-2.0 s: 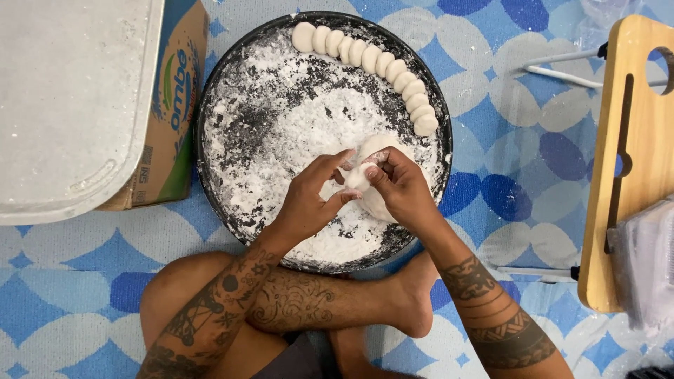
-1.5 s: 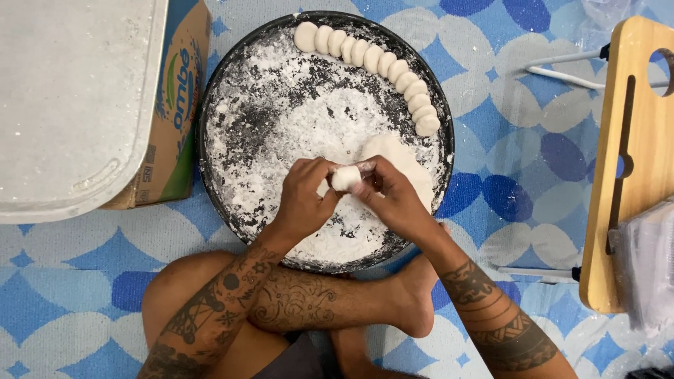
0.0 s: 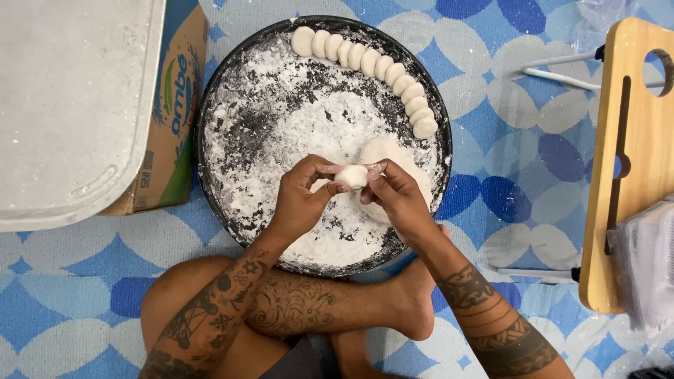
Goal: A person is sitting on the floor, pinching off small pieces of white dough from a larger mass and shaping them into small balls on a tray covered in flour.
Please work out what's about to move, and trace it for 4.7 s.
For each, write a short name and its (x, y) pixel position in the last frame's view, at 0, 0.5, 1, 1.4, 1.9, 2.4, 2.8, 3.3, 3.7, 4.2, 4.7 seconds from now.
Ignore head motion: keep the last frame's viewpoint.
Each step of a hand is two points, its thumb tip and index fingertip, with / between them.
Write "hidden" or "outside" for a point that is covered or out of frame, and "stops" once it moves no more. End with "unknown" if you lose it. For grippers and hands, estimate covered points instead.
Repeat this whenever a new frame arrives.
small white dough piece: (353, 177) (349, 177) (345, 176) (354, 176) (355, 181) (358, 183) (356, 189) (358, 185) (352, 202) (364, 194) (362, 190)
left hand: (346, 184)/(340, 170) (341, 178)/(335, 183) (350, 185)/(341, 180) (348, 184)/(349, 169) (358, 193)/(353, 177) (354, 189)/(354, 182) (360, 192)/(357, 187) (349, 182)/(346, 197) (353, 188)/(342, 197) (369, 219)/(368, 176) (359, 210)/(360, 170)
right hand: (373, 173)/(364, 175) (353, 188)/(362, 183) (348, 191)/(356, 191) (359, 177)/(353, 174) (355, 184)/(356, 178) (359, 182)/(356, 185) (367, 176)/(360, 200) (355, 190)/(352, 192) (340, 213)/(357, 214) (361, 194)/(363, 196) (359, 193)/(353, 186)

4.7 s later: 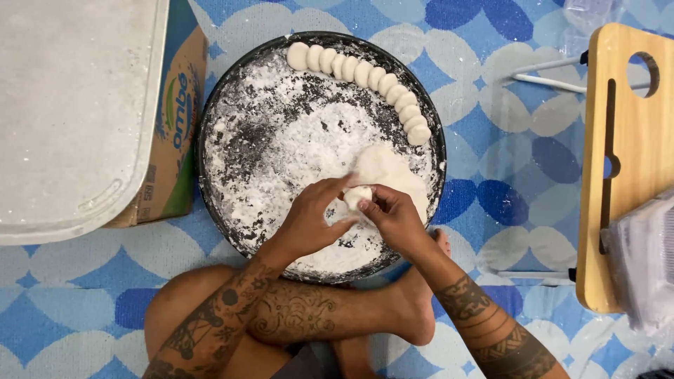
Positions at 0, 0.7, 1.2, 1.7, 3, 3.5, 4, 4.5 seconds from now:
left hand: (356, 217)/(356, 178) (349, 200)/(340, 204) (354, 217)/(352, 184) (351, 206)/(349, 187) (347, 207)/(344, 182) (346, 206)/(349, 187) (343, 189)/(340, 194) (342, 189)/(344, 199)
right hand: (356, 201)/(350, 194) (356, 198)/(358, 178) (356, 198)/(351, 197) (349, 205)/(349, 192) (343, 211)/(346, 195) (345, 206)/(351, 207) (355, 203)/(359, 182) (355, 201)/(354, 191)

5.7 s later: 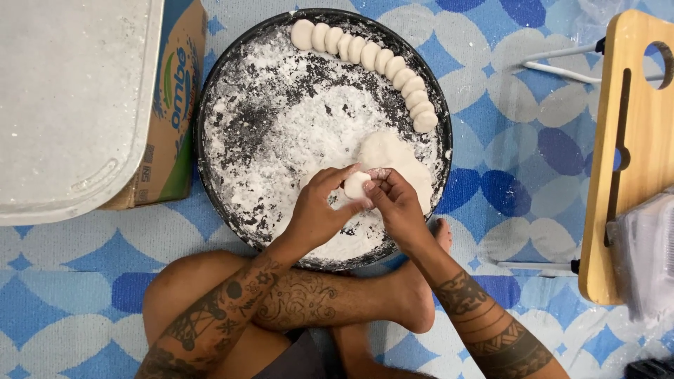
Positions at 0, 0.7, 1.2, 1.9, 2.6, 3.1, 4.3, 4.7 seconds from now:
small white dough piece: (357, 185) (359, 188) (349, 193) (363, 190) (366, 183) (365, 188) (355, 199) (361, 194)
left hand: (367, 206)/(357, 165) (365, 206)/(364, 174) (344, 178)/(354, 173) (360, 190)/(362, 188) (350, 196)/(358, 166) (359, 205)/(356, 175) (366, 209)/(361, 187) (366, 213)/(362, 179)
right hand: (369, 184)/(366, 177) (369, 184)/(361, 191) (350, 208)/(355, 182) (364, 193)/(359, 177) (371, 186)/(370, 162) (369, 195)/(371, 157) (348, 206)/(345, 207) (353, 197)/(357, 182)

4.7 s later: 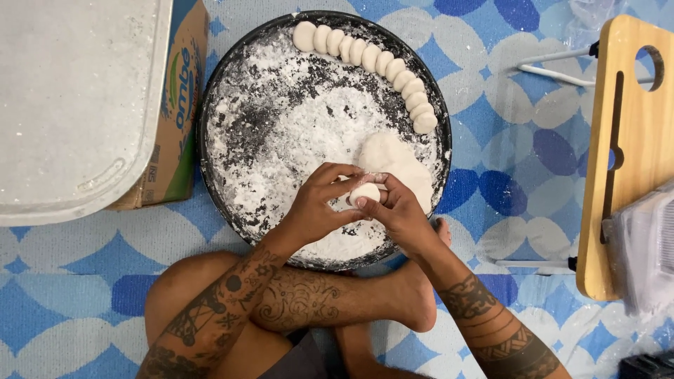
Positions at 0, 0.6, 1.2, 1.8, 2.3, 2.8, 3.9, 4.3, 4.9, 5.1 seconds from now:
left hand: (369, 213)/(365, 180) (358, 186)/(351, 180) (360, 193)/(355, 191) (350, 187)/(349, 183) (372, 232)/(372, 170) (368, 208)/(362, 177) (365, 195)/(361, 196) (361, 187)/(363, 192) stops
right hand: (357, 198)/(360, 183) (359, 193)/(362, 184) (359, 204)/(362, 193) (355, 197)/(351, 187) (366, 196)/(362, 176) (372, 198)/(370, 180) (365, 199)/(364, 184) (366, 199)/(372, 170) (360, 203)/(370, 169) (357, 205)/(359, 179)

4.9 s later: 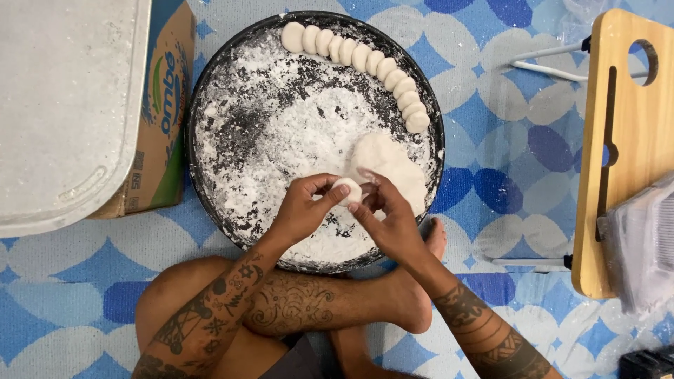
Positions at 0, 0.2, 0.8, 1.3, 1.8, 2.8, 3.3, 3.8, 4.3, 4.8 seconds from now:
small white dough piece: (347, 192) (346, 195) (348, 191) (342, 189) (359, 191) (356, 197) (353, 196) (357, 197) (355, 196) (361, 198)
left hand: (349, 186)/(353, 187) (350, 186)/(352, 190) (351, 190)/(350, 192) (348, 183)/(347, 185) (360, 204)/(354, 183) (350, 190)/(351, 195) (353, 190)/(355, 196) (352, 189)/(357, 196) (358, 198)/(357, 196) (359, 201)/(357, 198)
right hand: (351, 206)/(361, 170) (348, 207)/(351, 181) (359, 201)/(387, 155) (350, 204)/(355, 182) (378, 191)/(385, 162) (361, 202)/(371, 166) (357, 202)/(363, 175) (365, 196)/(364, 183) (365, 204)/(363, 177) (368, 197)/(374, 163)

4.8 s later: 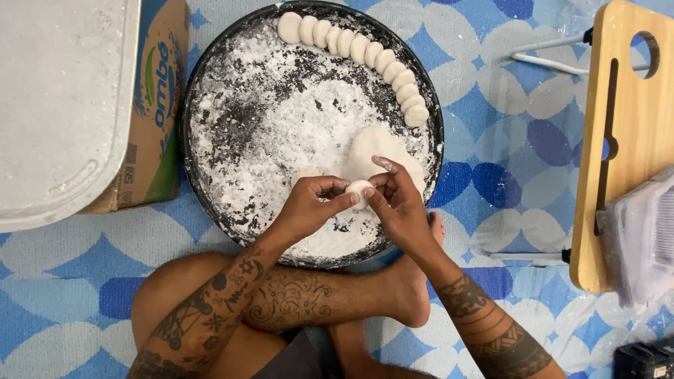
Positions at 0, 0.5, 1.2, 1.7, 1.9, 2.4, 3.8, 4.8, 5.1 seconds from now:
left hand: (358, 195)/(355, 192) (359, 193)/(355, 194) (364, 202)/(358, 192) (359, 190)/(355, 194) (354, 196)/(352, 191) (364, 218)/(358, 174) (356, 200)/(352, 175) (350, 191)/(350, 179) (354, 196)/(350, 183)
right hand: (366, 192)/(372, 157) (366, 196)/(373, 156) (365, 194)/(357, 176) (374, 190)/(394, 147) (356, 205)/(355, 179) (370, 194)/(378, 162) (359, 199)/(358, 167) (392, 182)/(436, 133) (354, 208)/(358, 174)

